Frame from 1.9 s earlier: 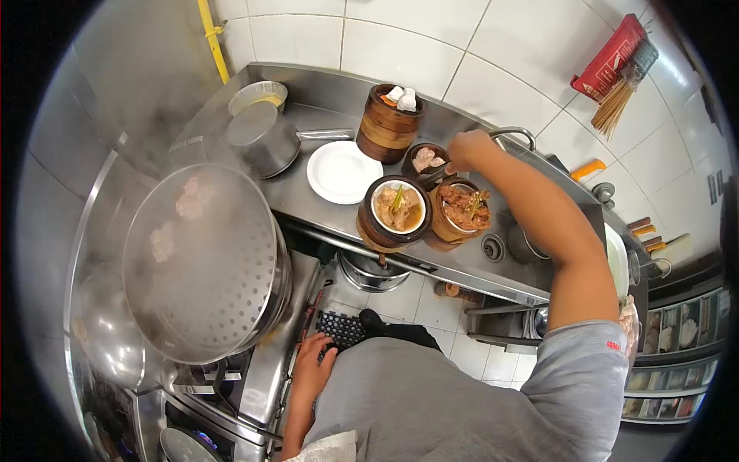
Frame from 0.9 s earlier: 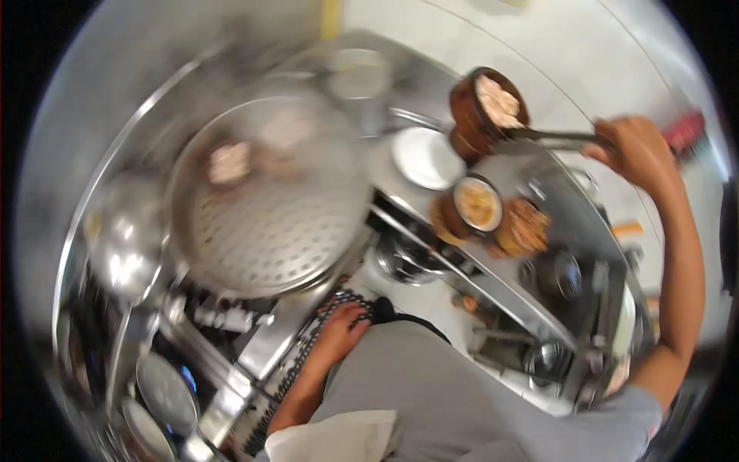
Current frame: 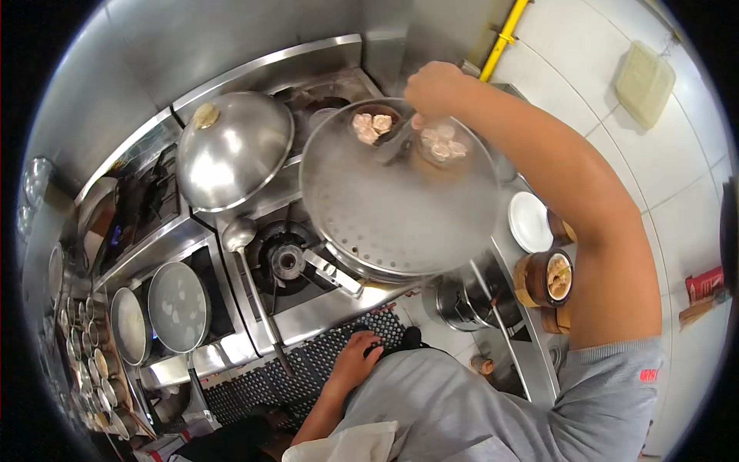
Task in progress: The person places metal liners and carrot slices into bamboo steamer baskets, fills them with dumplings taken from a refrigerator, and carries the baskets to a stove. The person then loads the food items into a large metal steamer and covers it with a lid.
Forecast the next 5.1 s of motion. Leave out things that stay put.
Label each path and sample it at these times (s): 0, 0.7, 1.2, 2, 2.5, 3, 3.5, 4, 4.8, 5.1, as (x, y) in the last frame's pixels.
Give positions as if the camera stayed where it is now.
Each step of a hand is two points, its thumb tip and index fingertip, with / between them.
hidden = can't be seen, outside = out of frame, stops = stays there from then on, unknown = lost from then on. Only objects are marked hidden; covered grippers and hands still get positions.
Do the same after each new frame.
metal tongs: (397, 140) (657, 269) (606, 302) (586, 301) stops
bamboo basket stack with chicken feet: (557, 319) (557, 319) (557, 319) (563, 310) (580, 314) (621, 246) (426, 184) (385, 202) (334, 184) (334, 184)
left hand: (381, 348)/(378, 336) (520, 300)/(522, 289) (595, 211)/(583, 206) (596, 285)/(573, 288) (608, 289)/(587, 294) (634, 206)/(613, 221) (416, 137)/(412, 156) (427, 100)/(411, 105) (541, 275)/(529, 270) (538, 264)/(532, 269)
right hand: (422, 125)/(432, 103) (665, 300)/(673, 299) (616, 323)/(615, 324) (582, 335)/(567, 328) (592, 338)/(583, 330) (643, 270)/(627, 256) (480, 176)/(452, 181) (414, 189)/(403, 189) (607, 272)/(592, 270) (578, 284)/(562, 278)

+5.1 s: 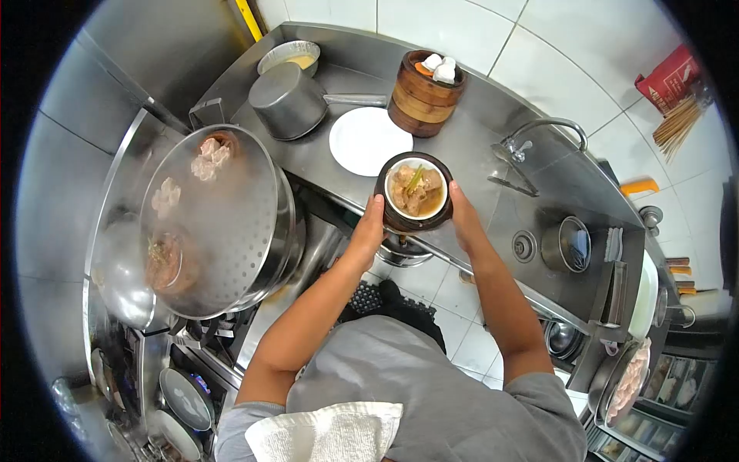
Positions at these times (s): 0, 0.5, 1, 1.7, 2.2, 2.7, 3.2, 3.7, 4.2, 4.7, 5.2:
dark bamboo basket stack with pork ribs: (415, 192) (407, 172) (415, 190) (362, 168) (199, 232) (230, 233) (238, 211) stops
left hand: (377, 193)/(387, 197) (370, 170)/(373, 179) (380, 184)/(383, 191) (292, 175)/(318, 169) (162, 247)/(185, 237) (199, 232)/(221, 234) (199, 220)/(216, 223) (194, 252)/(199, 250) (189, 211)/(195, 215) (220, 190)/(217, 177) (414, 78)/(393, 77)
right hand: (456, 178)/(438, 179) (444, 147)/(438, 156) (451, 177)/(443, 185) (414, 141)/(393, 152) (185, 183)/(205, 197) (198, 192)/(221, 191) (298, 148)/(291, 161) (429, 134)/(391, 141) (475, 128)/(458, 127) (477, 112)/(482, 103) (466, 68)/(462, 78)

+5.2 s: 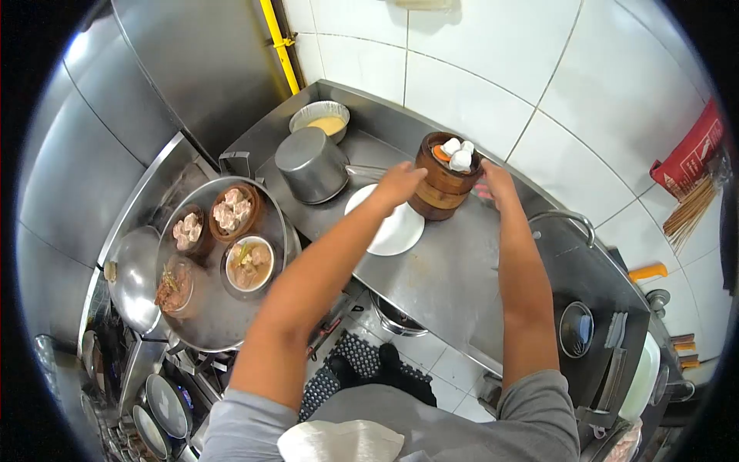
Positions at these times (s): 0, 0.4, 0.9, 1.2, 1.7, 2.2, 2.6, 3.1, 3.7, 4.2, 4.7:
brown bamboo basket of white dumplings: (450, 159) (448, 156) (436, 133) (313, 124) (157, 260) (167, 279) (164, 280) stops
light bamboo basket of white dumplings: (440, 191) (440, 191) (442, 183) (438, 178) (366, 150) (223, 201) (225, 205) stops
dark bamboo basket of white dumplings: (433, 209) (433, 209) (433, 209) (433, 209) (433, 209) (433, 209) (433, 209) (433, 209) (430, 192) (430, 189) (342, 203)
left hand: (427, 168)/(410, 161) (438, 152)/(422, 162) (411, 123)/(407, 133) (270, 118)/(270, 126) (132, 267)/(136, 267) (142, 287)/(147, 288) (141, 291)/(145, 290) (145, 286)/(150, 281) (142, 279)/(137, 273) (236, 310)/(232, 296) (230, 308)/(229, 300)
right hand: (483, 155)/(480, 163) (476, 160)/(478, 168) (478, 170)/(485, 162) (450, 196)/(454, 180) (392, 171)/(391, 154) (233, 216)/(230, 201) (237, 219)/(232, 204) (355, 180)/(360, 168) (435, 211)/(442, 194) (445, 215)/(453, 199) (374, 236)/(374, 212)

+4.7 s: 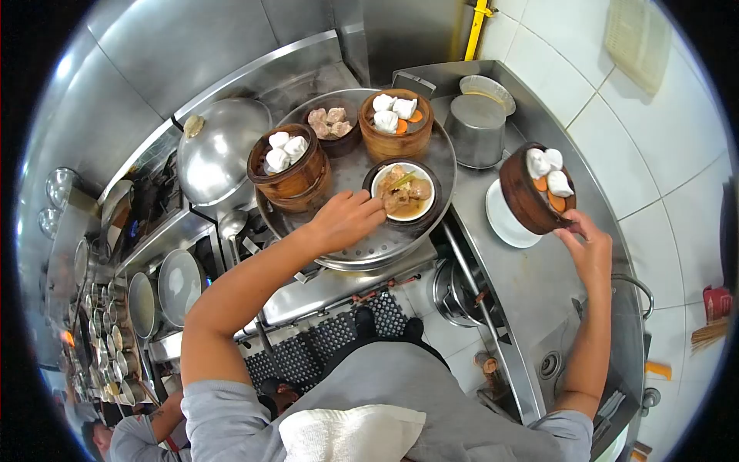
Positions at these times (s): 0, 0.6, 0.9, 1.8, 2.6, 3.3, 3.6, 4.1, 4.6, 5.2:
dark bamboo basket stack with pork ribs: (403, 195) (415, 195) (410, 194) (398, 192) (367, 214) stops
brown bamboo basket of white dumplings: (285, 161) (285, 161) (285, 161) (285, 161) (285, 161) (285, 161) (283, 158) (283, 156) (300, 143) (295, 151)
dark bamboo basket of white dumplings: (539, 187) (538, 237) (540, 276) (538, 277) (538, 277) (551, 273) (514, 221) (378, 187) stops
left hand: (369, 222)/(375, 214) (355, 188)/(368, 171) (376, 222)/(382, 216) (374, 222)/(375, 216) (242, 191)/(243, 178) (213, 119)/(209, 115) (250, 147)/(245, 156) (254, 149)/(254, 158) (272, 130)/(267, 144) (271, 131)/(261, 141)
right hand: (560, 229)/(569, 211) (550, 277)/(560, 262) (540, 307)/(549, 295) (398, 158)/(407, 171) (577, 249)/(581, 255) (577, 282)/(574, 289) (559, 223)/(560, 234) (413, 169)/(426, 179) (417, 174)/(430, 170) (439, 210)/(443, 196)

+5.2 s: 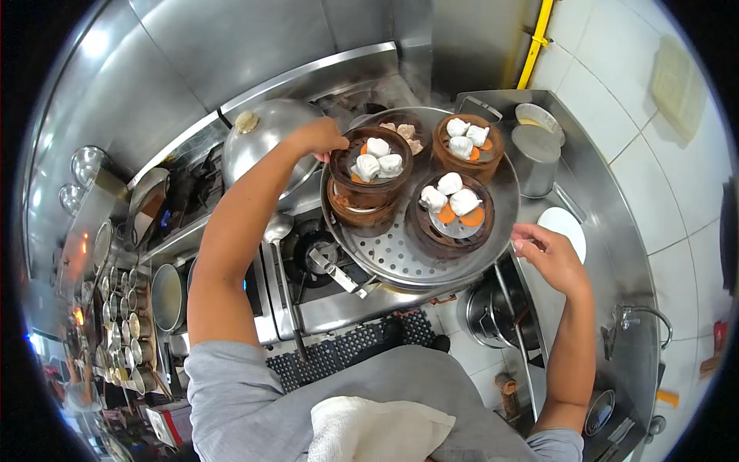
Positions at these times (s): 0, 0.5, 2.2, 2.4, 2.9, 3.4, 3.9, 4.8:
brown bamboo basket of white dumplings: (372, 165) (395, 130) (401, 125) (401, 125) (401, 125) (401, 125) hidden hidden
domed metal steamer lid: (269, 142) (269, 142) (275, 148) (271, 156) (257, 132) (378, 106) (510, 194) (496, 207)
left hand: (346, 140)/(333, 149) (369, 107)/(359, 116) (249, 116)/(250, 118) (248, 118)/(246, 112) (208, 69)/(204, 66) outside (468, 72)/(447, 59) (456, 121)/(441, 102)
right hand: (519, 242)/(519, 228) (541, 269)/(538, 249) (471, 381)/(473, 386) (451, 355)/(452, 356) (417, 306)/(414, 305) (409, 308)/(406, 306) (475, 349)/(479, 342) (569, 256)/(564, 237)

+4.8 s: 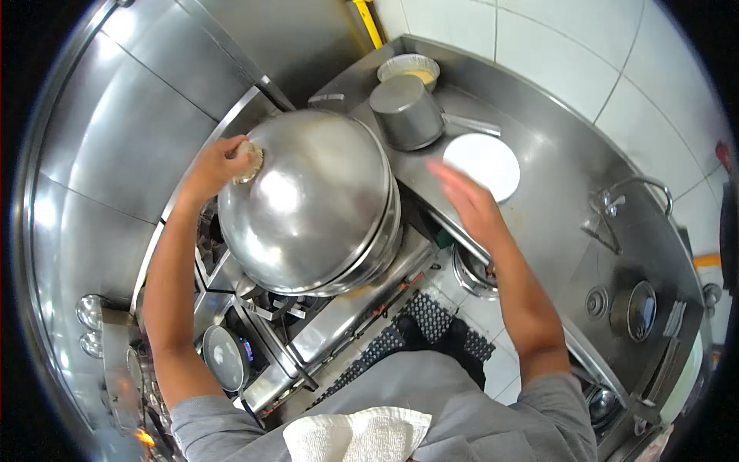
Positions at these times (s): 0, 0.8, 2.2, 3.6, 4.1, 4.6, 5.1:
metal tongs: (602, 232) (602, 232) hidden (600, 230) (589, 387) (511, 315) (501, 302)
domed metal steamer lid: (304, 200) (310, 198) (305, 199) (329, 204) stops
left hand: (250, 153)/(246, 140) (262, 146)/(237, 146) (252, 164)/(248, 135) (321, 188)/(311, 137) (598, 209)/(588, 202) (615, 209)/(610, 209) (597, 192)/(592, 190)
right hand: (442, 188)/(431, 172) (424, 88)/(418, 101) (297, 84)/(308, 96) (609, 250)/(614, 244) (589, 416)/(585, 415) (521, 309)/(509, 313) (520, 398)/(512, 393)

